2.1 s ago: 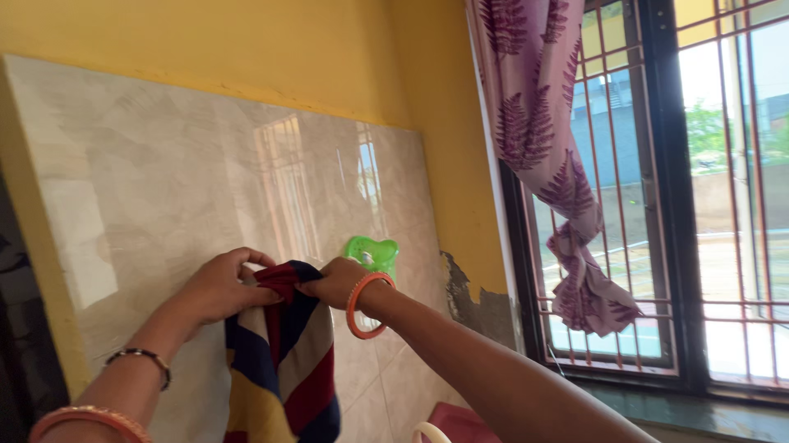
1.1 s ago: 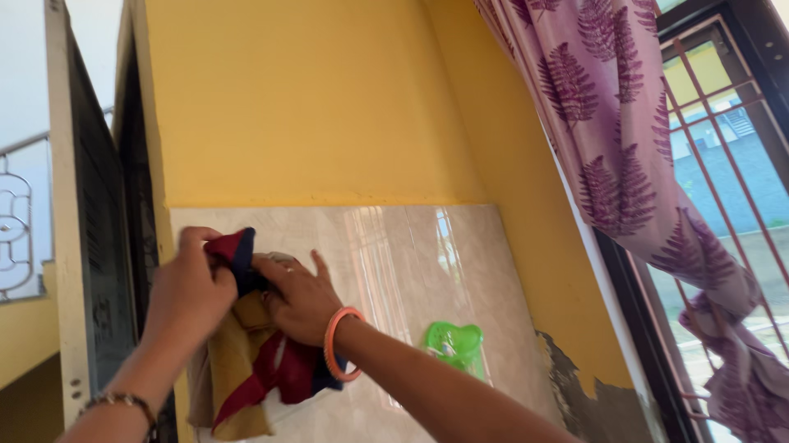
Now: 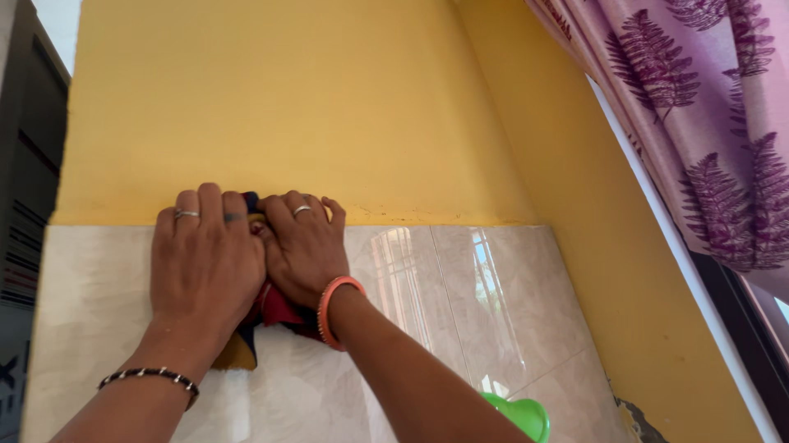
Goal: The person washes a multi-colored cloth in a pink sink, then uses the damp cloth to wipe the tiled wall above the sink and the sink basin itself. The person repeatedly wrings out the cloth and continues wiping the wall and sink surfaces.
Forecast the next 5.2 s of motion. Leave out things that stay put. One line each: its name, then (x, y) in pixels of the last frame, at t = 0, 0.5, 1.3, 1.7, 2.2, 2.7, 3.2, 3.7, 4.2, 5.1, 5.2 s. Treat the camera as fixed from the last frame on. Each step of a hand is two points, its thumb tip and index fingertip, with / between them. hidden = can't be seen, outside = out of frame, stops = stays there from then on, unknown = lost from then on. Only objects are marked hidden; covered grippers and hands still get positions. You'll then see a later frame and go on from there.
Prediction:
multi-colored striped cloth: (256, 289) (346, 296) (175, 322) (181, 337) (385, 296) (465, 291) (496, 290) (526, 319) (531, 349) (521, 353) (514, 346)
left hand: (248, 230)/(231, 215) (338, 247)/(322, 226) (158, 290)/(137, 211) (167, 303)/(134, 226) (379, 265)/(359, 236) (459, 273)/(447, 250) (496, 277)/(492, 247) (532, 304)/(538, 276) (541, 333)/(546, 310) (534, 338)/(543, 317) (524, 333)/(535, 310)
right hand: (266, 231)/(263, 213) (345, 247)/(344, 229) (159, 294)/(194, 241) (196, 296)/(211, 241) (387, 261)/(384, 240) (468, 269)/(464, 255) (503, 276)/(502, 258) (537, 308)/(536, 297) (544, 331)/(543, 329) (533, 337)/(539, 331) (524, 332)/(529, 323)

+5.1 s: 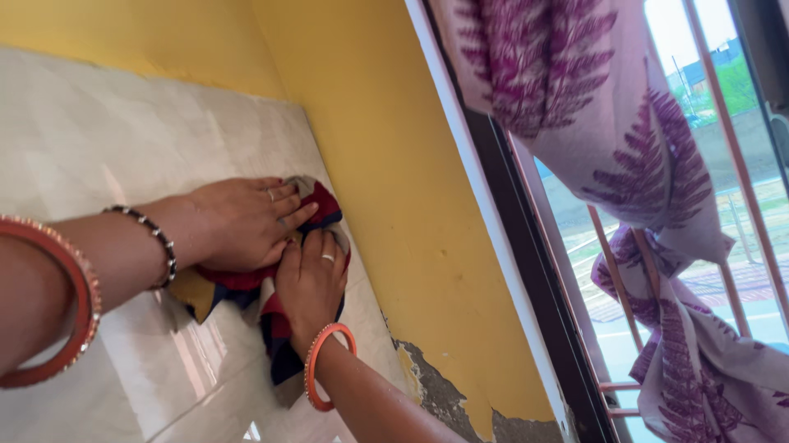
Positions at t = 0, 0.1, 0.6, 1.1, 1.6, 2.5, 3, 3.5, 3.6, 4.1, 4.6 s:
multi-colored striped cloth: (265, 277) (244, 267) outside hidden hidden hidden hidden hidden hidden hidden hidden
left hand: (283, 246)/(308, 206) (256, 239)/(286, 193) outside unknown
right hand: (290, 245)/(307, 233) (265, 238)/(284, 220) outside unknown

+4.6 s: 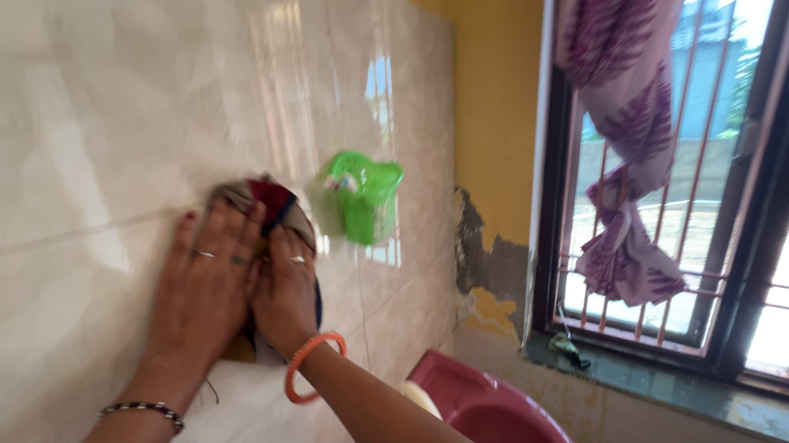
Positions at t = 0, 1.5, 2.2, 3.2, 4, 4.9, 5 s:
multi-colored striped cloth: (259, 265) outside outside outside outside outside outside
left hand: (259, 264)/(254, 207) outside/(163, 412) outside outside outside outside outside
right hand: (264, 264)/(274, 226) outside/(181, 433) outside outside outside outside outside

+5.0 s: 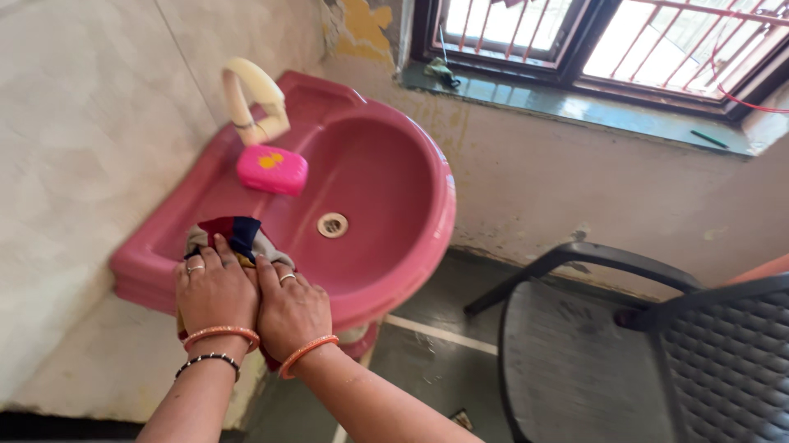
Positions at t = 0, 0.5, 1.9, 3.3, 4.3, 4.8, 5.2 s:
multi-colored striped cloth: (240, 271) (282, 295) (245, 258) (394, 276) (407, 211) (411, 253) (374, 306)
left hand: (247, 260)/(215, 236) (293, 306)/(274, 267) (227, 265)/(221, 233) (405, 307)/(387, 286) (438, 217)/(421, 221) (414, 291)/(393, 264) (329, 356)/(350, 290)
right hand: (264, 289)/(265, 259) (319, 313)/(312, 295) (215, 308)/(234, 261) (399, 262)/(450, 239) (400, 199)/(444, 175) (405, 244)/(440, 259) (369, 279)/(426, 273)

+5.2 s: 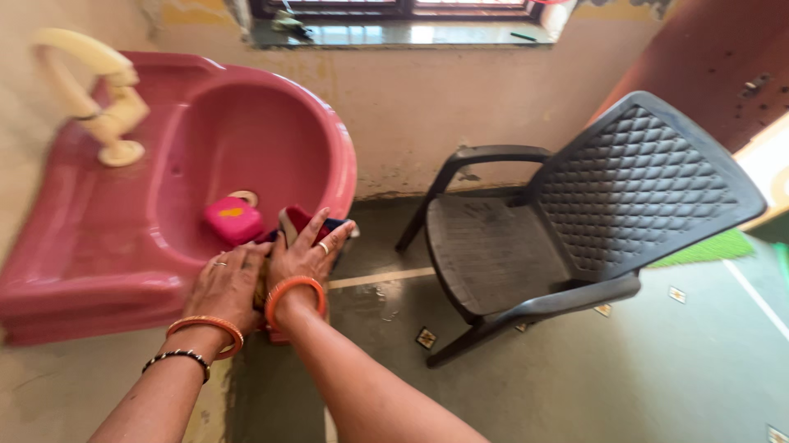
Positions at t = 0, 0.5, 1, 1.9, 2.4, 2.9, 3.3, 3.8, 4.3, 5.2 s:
multi-colored striped cloth: (293, 252) (110, 285) (63, 288) (80, 284) (56, 242) (77, 265) (100, 279) (197, 279) (75, 281) (87, 217)
left hand: (266, 312)/(264, 245) (17, 312)/(28, 297) outside (8, 214)/outside (28, 207)/outside (27, 235)/(14, 205) (94, 280)/(41, 248) (177, 290)/(153, 246) (7, 287)/(24, 258) (54, 212)/(23, 169)
right hand: (280, 230)/(331, 206) (53, 355)/(48, 273) outside/(44, 196) (3, 273)/(47, 215) (34, 212)/(39, 155) (23, 263)/(49, 209) (84, 312)/(84, 247) (184, 306)/(187, 251) (32, 300)/(42, 243) (61, 209)/(70, 168)

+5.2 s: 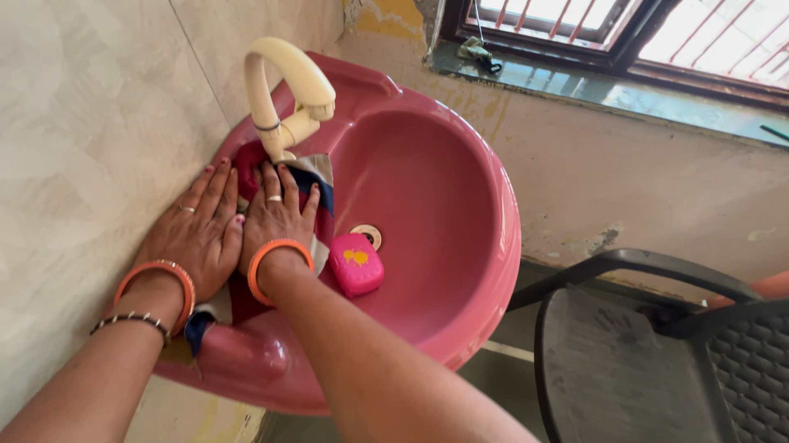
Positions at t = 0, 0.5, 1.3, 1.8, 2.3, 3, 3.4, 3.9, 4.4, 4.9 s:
multi-colored striped cloth: (261, 234) (245, 284) (362, 392) (342, 416) outside (281, 273) (219, 300) (237, 248) (261, 207) (240, 296)
left hand: (237, 222)/(227, 171) (234, 275)/(232, 235) (324, 332)/(317, 322) (331, 327)/(334, 318) (307, 259)/(312, 270) (132, 105)/(129, 106) (161, 237)/(142, 218) (241, 280)/(239, 230) (265, 231)/(267, 187) (202, 320)/(219, 281)
right hand: (243, 220)/(265, 177) (221, 286)/(250, 242) (376, 323)/(364, 314) (379, 288)/(421, 259) (343, 339)/(383, 328) (301, 144)/(313, 155) (223, 318)/(217, 294) (241, 292)/(242, 246) (260, 250)/(267, 220) (190, 358)/(209, 318)

